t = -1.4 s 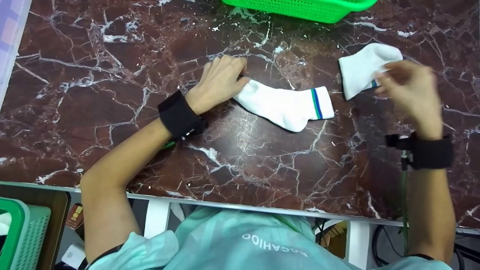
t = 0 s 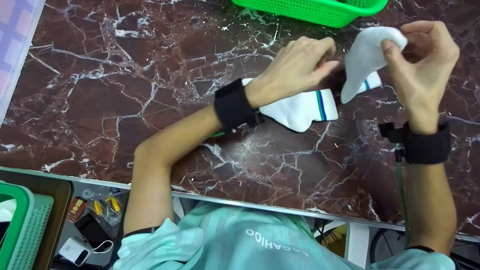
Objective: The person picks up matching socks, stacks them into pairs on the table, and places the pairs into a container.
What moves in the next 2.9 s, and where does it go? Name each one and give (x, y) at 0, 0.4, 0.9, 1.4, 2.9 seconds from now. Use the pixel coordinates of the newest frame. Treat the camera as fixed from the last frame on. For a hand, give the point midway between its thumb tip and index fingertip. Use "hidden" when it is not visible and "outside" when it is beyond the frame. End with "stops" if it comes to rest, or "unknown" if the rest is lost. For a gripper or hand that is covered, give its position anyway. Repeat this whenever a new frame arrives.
white sock with blue and green stripes: (363, 60) (337, 79) (325, 87) (317, 86) hidden
left hand: (328, 61) (342, 62) (316, 57) (292, 59) unknown
right hand: (390, 34) (351, 49) (353, 58) (349, 74) unknown

